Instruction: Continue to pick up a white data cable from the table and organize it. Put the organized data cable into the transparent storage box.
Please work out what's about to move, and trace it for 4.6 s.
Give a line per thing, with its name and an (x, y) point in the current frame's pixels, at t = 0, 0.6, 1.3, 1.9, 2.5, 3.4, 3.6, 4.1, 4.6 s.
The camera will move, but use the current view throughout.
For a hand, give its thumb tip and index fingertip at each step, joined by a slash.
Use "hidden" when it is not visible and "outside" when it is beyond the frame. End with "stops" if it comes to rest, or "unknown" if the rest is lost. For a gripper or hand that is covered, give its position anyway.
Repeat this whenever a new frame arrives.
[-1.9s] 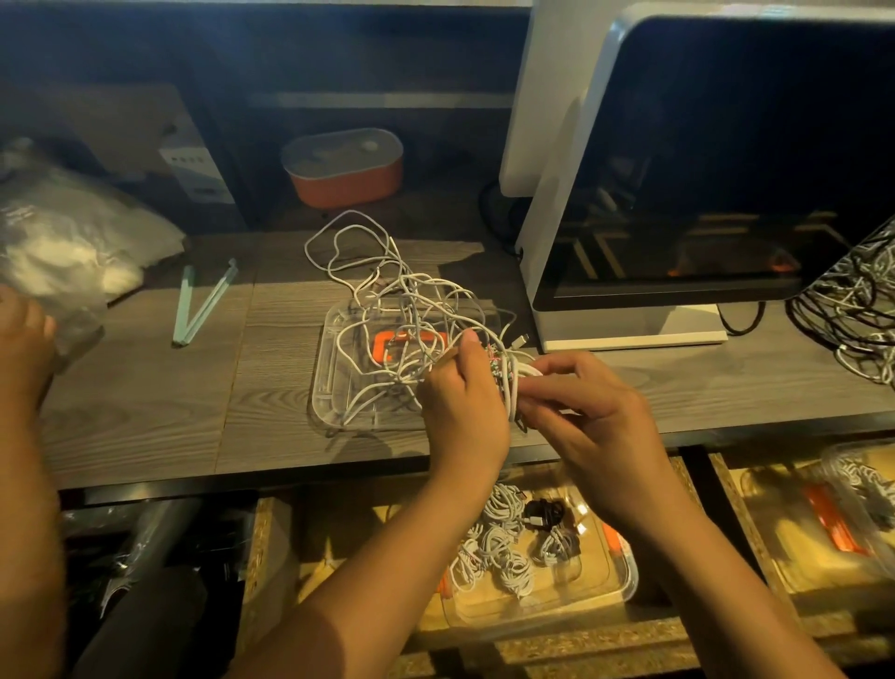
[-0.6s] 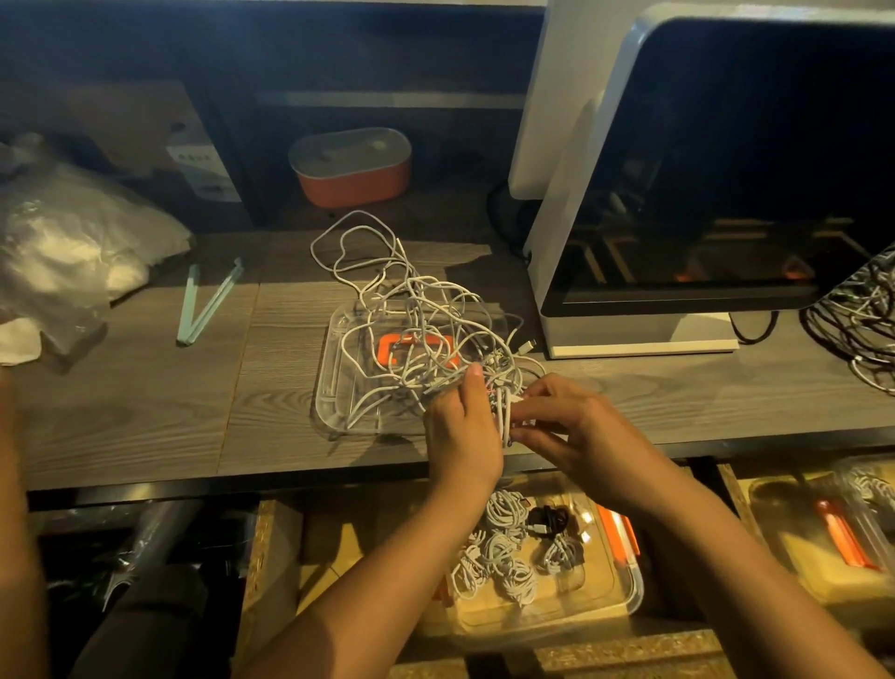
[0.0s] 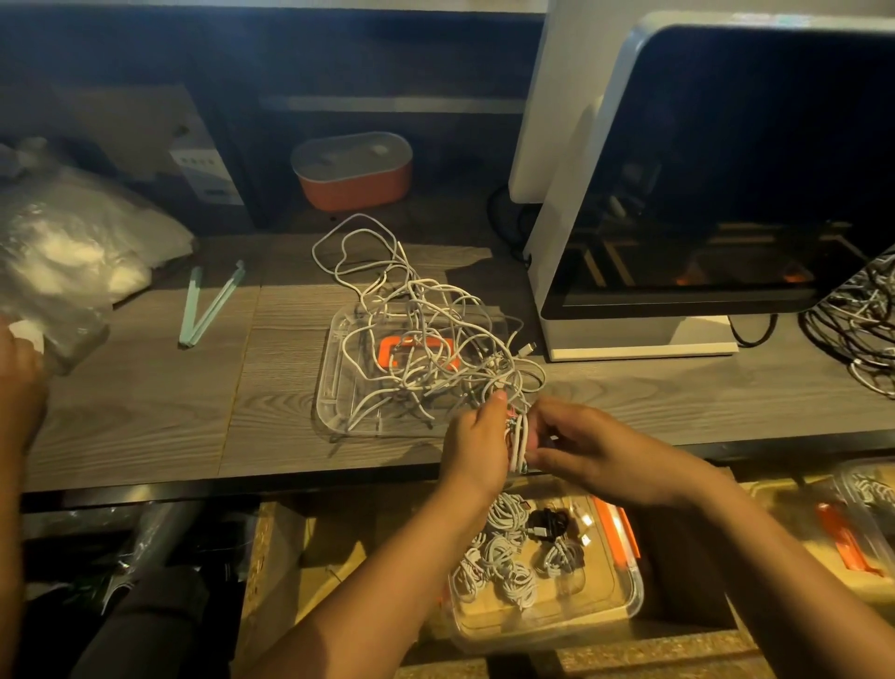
white data cable: (516, 437) (508, 419) (511, 400) (499, 381) (520, 397) (500, 503) (499, 509) (499, 521) (470, 524)
white data cable: hidden hidden hidden hidden hidden (512, 387) (512, 387) (512, 387) (535, 415)
left hand: (502, 386)/(529, 428) (471, 377)/(507, 415) (470, 364)/(509, 402) (456, 353)/(482, 375) (487, 354)/(517, 393) (521, 499)/(499, 451) (517, 530)/(502, 461) (511, 543)/(516, 499) (515, 428)/(533, 401)
right hand: (521, 451)/(519, 450) (518, 424)/(513, 434) (537, 403)/(528, 398) (529, 406)/(547, 392) (521, 431)/(526, 369) (500, 538)/(506, 474) (494, 541)/(496, 485) (518, 517)/(516, 491) (541, 427)/(543, 430)

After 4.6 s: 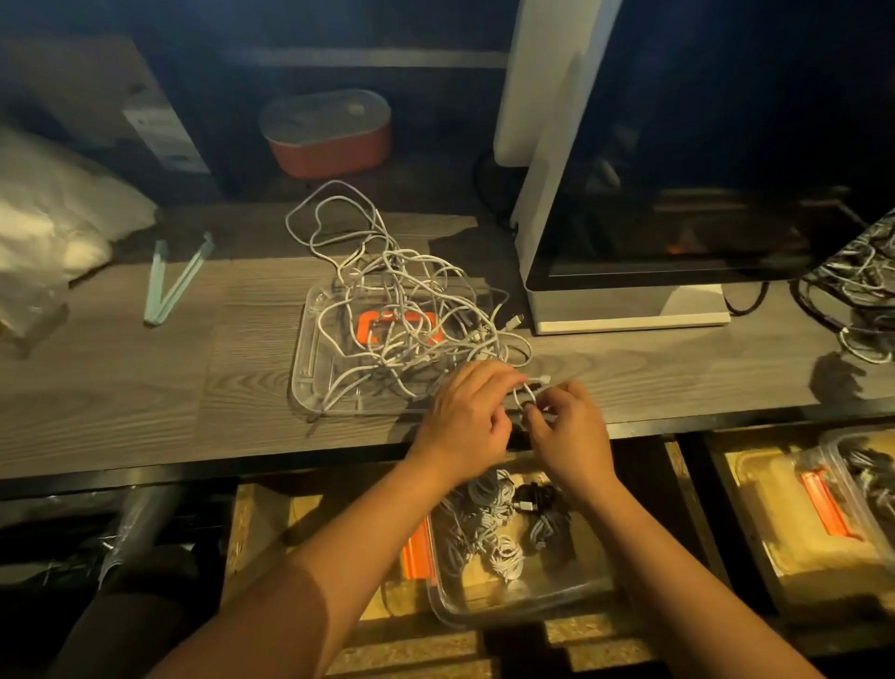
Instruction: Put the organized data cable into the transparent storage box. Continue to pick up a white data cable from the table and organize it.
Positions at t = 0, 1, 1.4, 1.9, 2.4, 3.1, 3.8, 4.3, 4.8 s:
white data cable: (520, 391) (517, 389) (534, 367) (562, 381) (556, 346) (563, 353) (538, 352) (516, 389) (548, 338)
left hand: (498, 405)/(517, 377) (472, 355)/(475, 322) (496, 380)/(515, 332) (492, 344)/(494, 340) (488, 336)/(491, 325) (493, 324)/(499, 317) (482, 331)/(487, 314) (487, 318)/(484, 311) (474, 322)/(470, 316)
right hand: (526, 403)/(528, 405) (518, 418)/(524, 436) (533, 375)/(536, 386) (570, 350)/(578, 352) (540, 351)/(530, 363) (530, 340)/(519, 337) (515, 332)/(499, 333) (482, 392)/(491, 396) (532, 292)/(534, 308)

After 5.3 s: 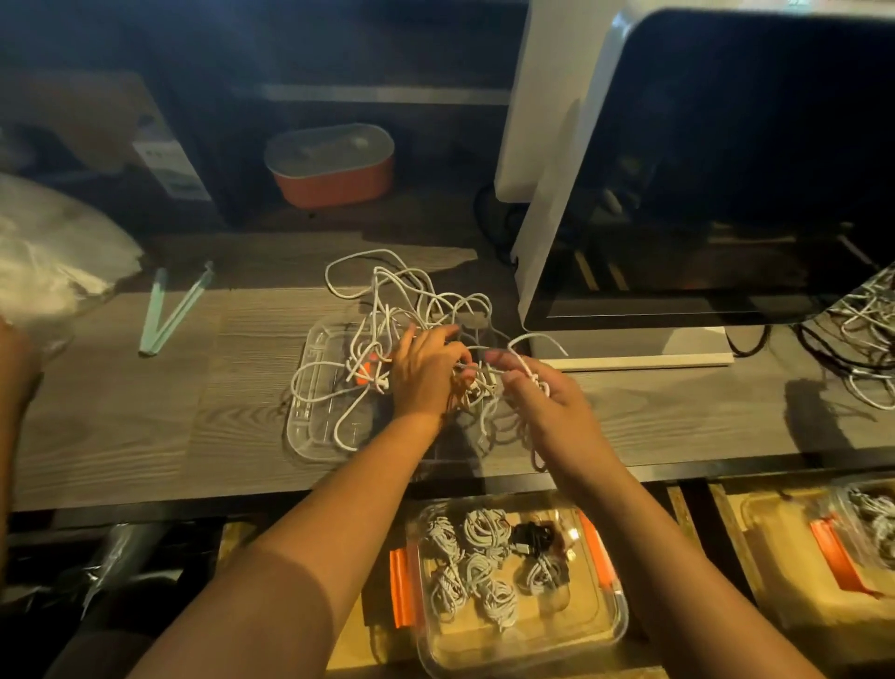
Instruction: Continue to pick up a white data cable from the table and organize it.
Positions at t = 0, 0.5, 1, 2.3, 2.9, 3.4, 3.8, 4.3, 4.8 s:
white data cable: (530, 384) (548, 381) (500, 376) (581, 405) (561, 419) (522, 471) (509, 457) (549, 441) (558, 435)
left hand: (470, 363)/(465, 359) (481, 364)/(480, 356) (478, 365)/(477, 354) (513, 378)/(497, 409) (521, 326)/(563, 298) (531, 348)/(535, 315) (485, 327)/(505, 304) (523, 362)/(534, 388) (524, 375)/(548, 329)
right hand: (500, 365)/(478, 366) (503, 372)/(515, 365) (471, 385)/(466, 399) (511, 434)/(506, 408) (498, 425)/(497, 447) (498, 445)/(494, 448) (493, 434)/(489, 445) (559, 354)/(541, 349) (572, 376)/(582, 369)

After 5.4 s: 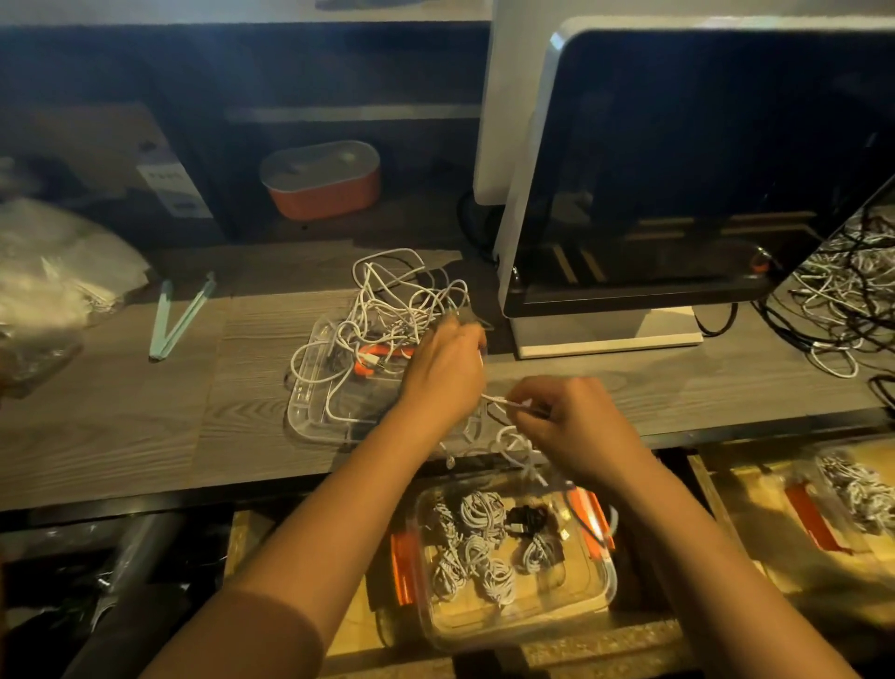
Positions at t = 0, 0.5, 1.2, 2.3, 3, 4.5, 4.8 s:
white data cable: (508, 424) (536, 414) (480, 368) (513, 377) (477, 392) (513, 399) (506, 361)
left hand: (467, 335)/(481, 332) (492, 399)/(471, 390) (495, 301)/(524, 299) (488, 422)/(508, 405) (471, 350)/(477, 363) (529, 423)/(516, 411) (523, 357)/(548, 338)
right hand: (504, 405)/(491, 405) (540, 367)/(539, 357) (467, 419)/(466, 432) (543, 332)/(544, 353) (488, 399)/(483, 408) (546, 365)/(537, 363) (531, 357)/(528, 384)

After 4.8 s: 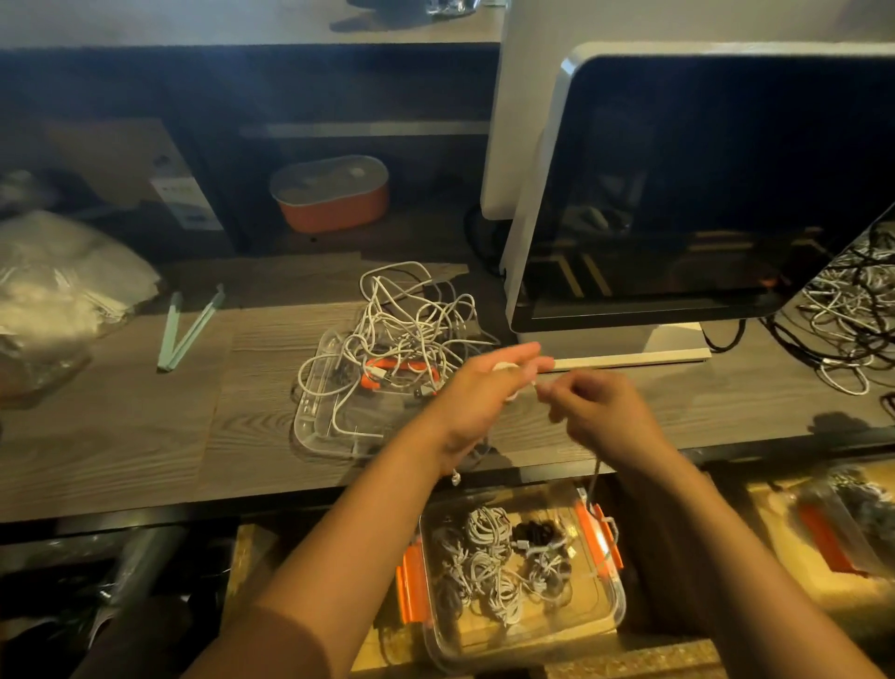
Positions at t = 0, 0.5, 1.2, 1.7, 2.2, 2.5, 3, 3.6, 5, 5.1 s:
white data cable: (515, 378) (481, 400) (478, 384) (478, 403) (489, 381) (484, 347) (481, 405) (484, 384) (492, 360) (486, 367)
left hand: (533, 374)/(557, 356) (481, 345)/(477, 339) (489, 381)/(515, 351) (483, 344)/(465, 342) (494, 391)/(513, 371) (504, 323)/(524, 312) (484, 339)/(464, 329) (509, 367)/(533, 341) (520, 345)/(543, 328) (516, 350)/(532, 331)
right hand: (540, 374)/(537, 401) (496, 408)/(493, 419) (507, 378)/(506, 406) (498, 407)/(498, 416) (553, 363)/(548, 377) (466, 426)/(465, 436) (509, 415)/(515, 426) (505, 393)/(500, 437) (474, 439)/(475, 453) (473, 432)/(475, 444)

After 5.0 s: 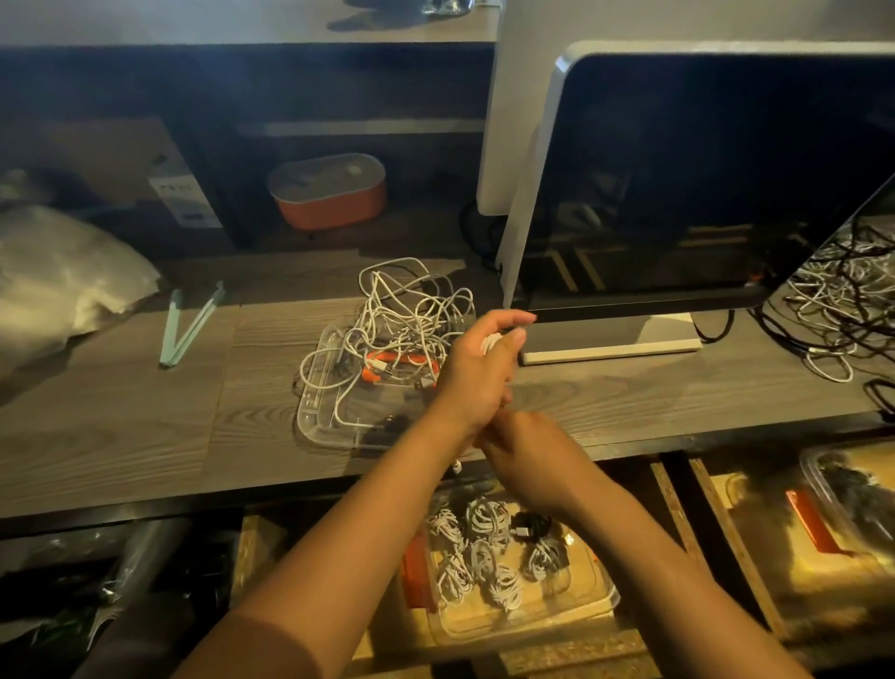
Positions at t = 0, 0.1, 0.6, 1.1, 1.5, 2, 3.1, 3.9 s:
white data cable: (492, 349) (486, 355) (520, 420) (518, 400) (499, 418) (522, 370) (533, 436) (487, 408)
left hand: (519, 333)/(540, 316) (515, 338)/(530, 320) (529, 358)/(545, 415) (509, 350)/(529, 387) (482, 352)/(486, 422) (486, 309)/(517, 366) (503, 366)/(529, 403) (463, 351)/(479, 399)
right hand: (476, 425)/(477, 439) (475, 417)/(476, 430) (495, 425)/(510, 410) (509, 395)/(512, 404) (529, 421)/(523, 434) (510, 401)/(491, 405) (529, 381)/(520, 397) (477, 455)/(472, 464)

